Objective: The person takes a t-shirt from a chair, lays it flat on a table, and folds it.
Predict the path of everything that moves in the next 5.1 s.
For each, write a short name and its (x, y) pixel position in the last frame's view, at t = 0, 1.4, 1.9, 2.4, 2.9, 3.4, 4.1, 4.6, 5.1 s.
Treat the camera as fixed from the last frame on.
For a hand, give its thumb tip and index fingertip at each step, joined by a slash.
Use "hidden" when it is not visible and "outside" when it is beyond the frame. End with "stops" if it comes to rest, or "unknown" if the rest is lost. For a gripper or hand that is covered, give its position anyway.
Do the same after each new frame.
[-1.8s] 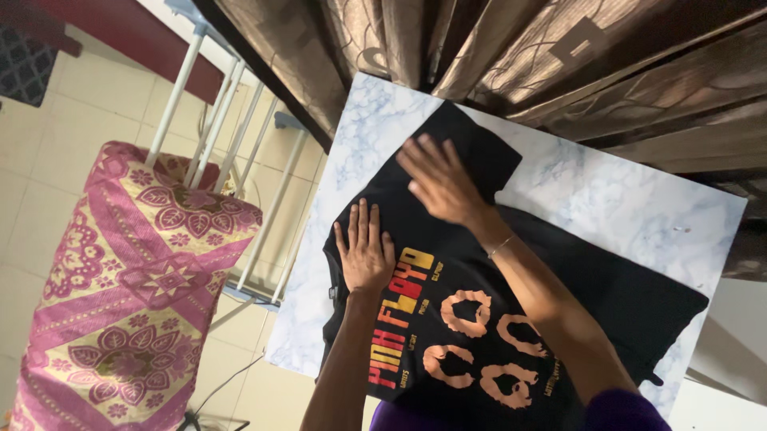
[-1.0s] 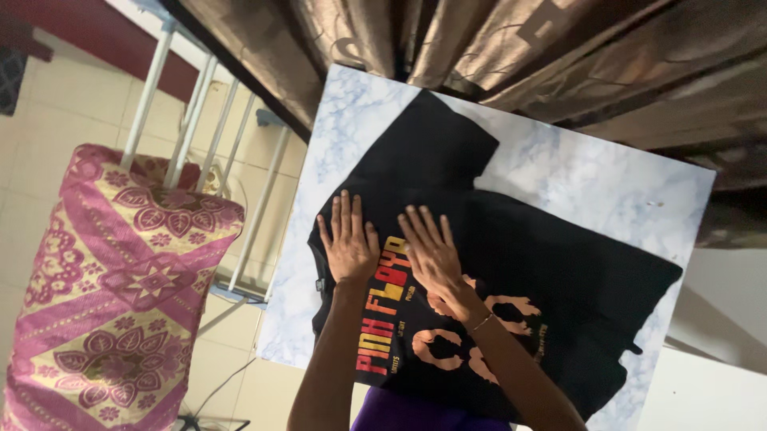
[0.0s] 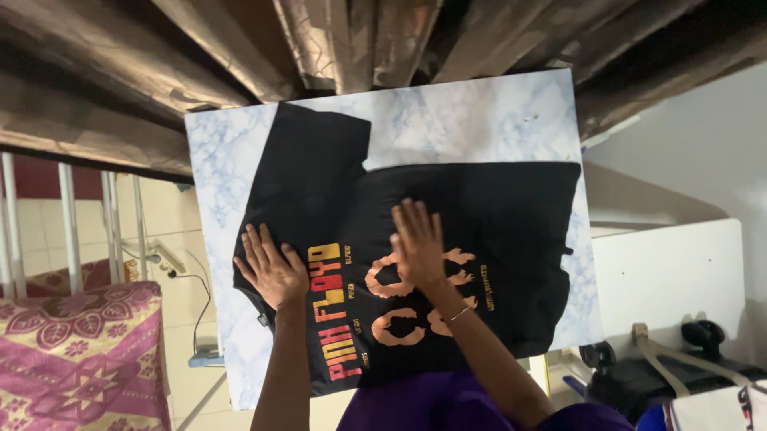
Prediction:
left hand: (284, 245)/(261, 224) (285, 244)/(261, 224) (360, 285)/(346, 259) (348, 315)/(328, 291) (304, 366)/(266, 363) (300, 357)/(290, 345) (276, 370)/(261, 368) (319, 350)/(294, 333) (459, 270)/(456, 245)
right hand: (393, 236)/(396, 209) (548, 190)/(573, 172) (529, 284)/(566, 272) (543, 298)/(547, 298) (558, 322)/(547, 308) (559, 312)/(546, 300) (560, 309)/(559, 308) (548, 313)/(553, 307) (547, 320)/(550, 312)

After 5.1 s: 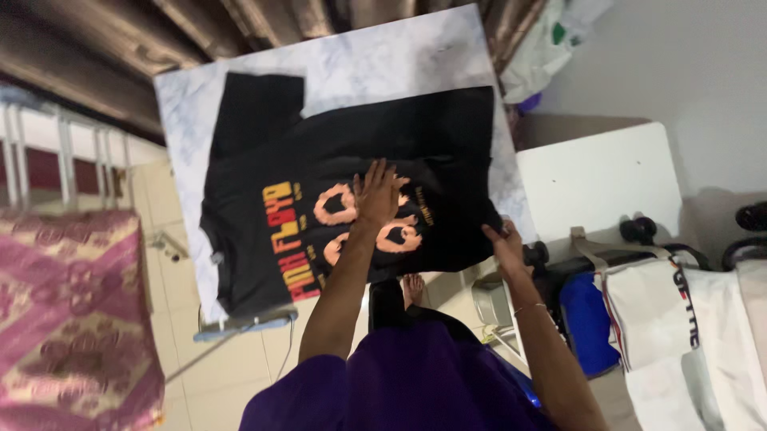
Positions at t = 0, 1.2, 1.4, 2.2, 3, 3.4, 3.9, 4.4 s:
black Pink Floyd t-shirt: (340, 190) (355, 189) (353, 190) (357, 187) (342, 193) (341, 192) (341, 192) (339, 199)
left hand: (396, 187)/(392, 166) (477, 59)/(471, 63) (475, 56)/(469, 57) (471, 77)/(467, 56) (365, 238)/(354, 222) (291, 276)/(267, 267) (244, 291)/(234, 291) (234, 286)/(218, 282)
right hand: (486, 228)/(490, 223) (485, 248)/(498, 256) (480, 254)/(474, 253) (506, 245)/(503, 250) (494, 254)/(507, 253) (495, 242)/(499, 245) (513, 224)/(505, 228) (501, 234)/(507, 234)

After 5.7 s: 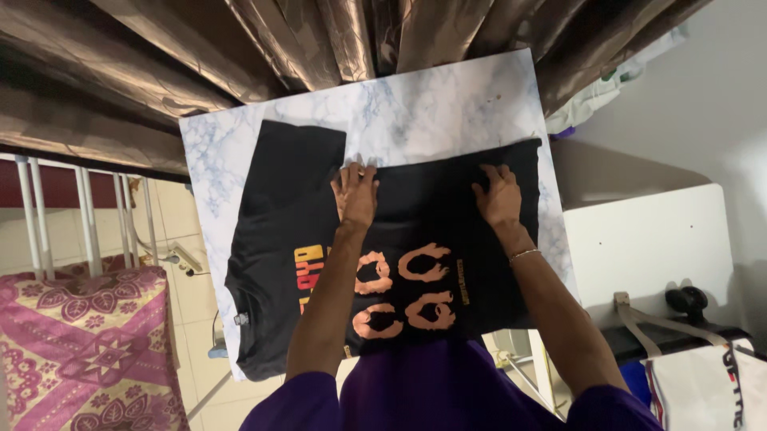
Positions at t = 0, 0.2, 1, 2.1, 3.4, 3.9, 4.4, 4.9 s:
left hand: (376, 181)/(375, 164) (370, 188)/(372, 171) (356, 166)/(350, 154) (368, 161)/(370, 161) (299, 236)/(280, 213) (269, 237)/(246, 217) (266, 233)/(242, 212) (265, 233)/(240, 212)
right hand: (475, 187)/(482, 167) (478, 178)/(477, 174) (510, 149)/(531, 131) (526, 138)/(533, 130) (364, 236)/(356, 217) (314, 251)/(297, 231) (308, 198)/(297, 170) (279, 205)/(254, 190)

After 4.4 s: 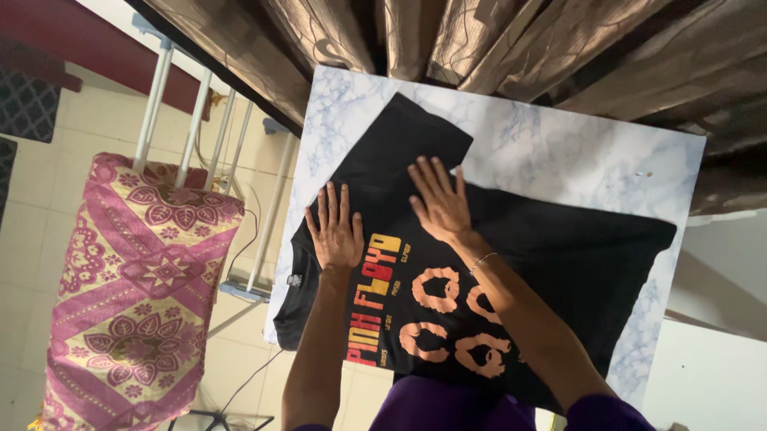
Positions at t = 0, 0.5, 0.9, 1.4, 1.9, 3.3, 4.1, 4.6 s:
left hand: (357, 215)/(342, 185) (356, 215)/(341, 185) (356, 214)/(341, 184) (356, 215)/(341, 184) (356, 215)/(341, 185) (366, 199)/(349, 191) (358, 274)/(363, 279) (342, 246)/(337, 244)
right hand: (411, 198)/(413, 165) (378, 192)/(362, 167) (378, 174)/(364, 147) (397, 126)/(393, 97) (440, 137)/(456, 121) (435, 213)/(451, 198) (438, 254)/(445, 244) (455, 238)/(466, 225)

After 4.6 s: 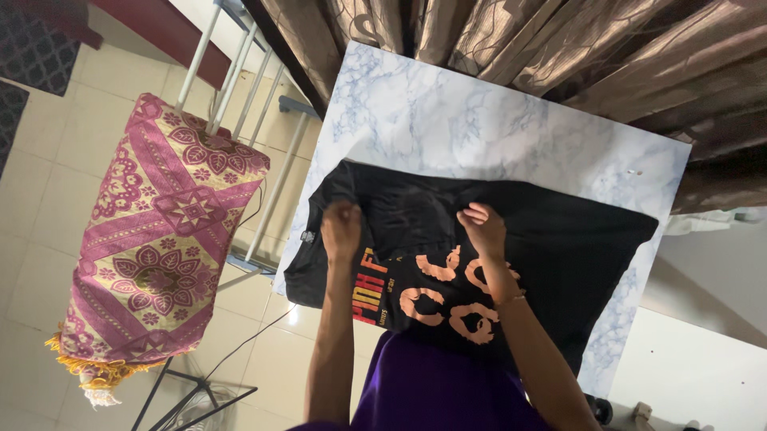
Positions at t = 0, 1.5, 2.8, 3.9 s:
left hand: (356, 207)/(351, 206) (348, 160)/(335, 154) (430, 195)/(423, 165) (379, 180)/(363, 153)
right hand: (460, 212)/(471, 203) (484, 169)/(496, 164) (460, 210)/(464, 187) (431, 197)/(447, 171)

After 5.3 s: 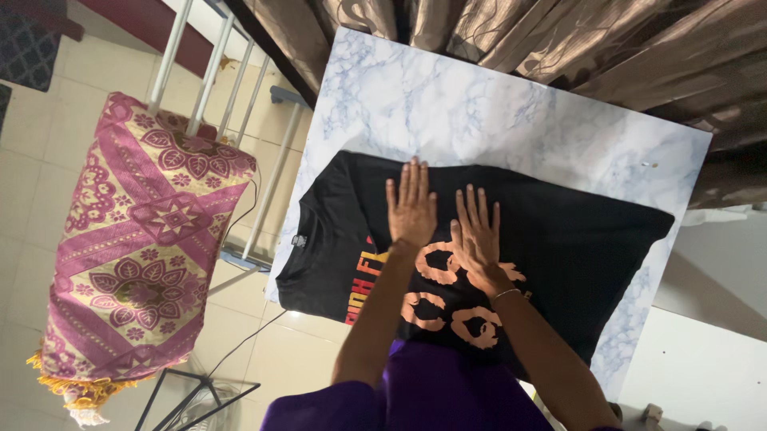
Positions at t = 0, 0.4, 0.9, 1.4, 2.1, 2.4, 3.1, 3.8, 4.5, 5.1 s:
black Pink Floyd t-shirt: (446, 259) (446, 259) (446, 259) (446, 259) (446, 259) (446, 259) (442, 256) (453, 233) (460, 221) (460, 244)
left hand: (435, 191)/(424, 160) (379, 179)/(357, 153) (381, 180)/(359, 152) (385, 177)/(363, 150) (387, 179)/(365, 151) (387, 179)/(364, 152) (378, 172)/(380, 151) (376, 128)/(371, 115) (367, 118)/(363, 107) (343, 169)/(341, 161)
right hand: (456, 220)/(460, 192) (456, 218)/(463, 189) (532, 211)/(550, 189) (616, 241)/(652, 233) (586, 248)/(615, 234) (533, 248)/(553, 225) (630, 221)/(645, 199) (676, 177)/(691, 171) (688, 172)/(704, 165) (716, 252)/(709, 247)

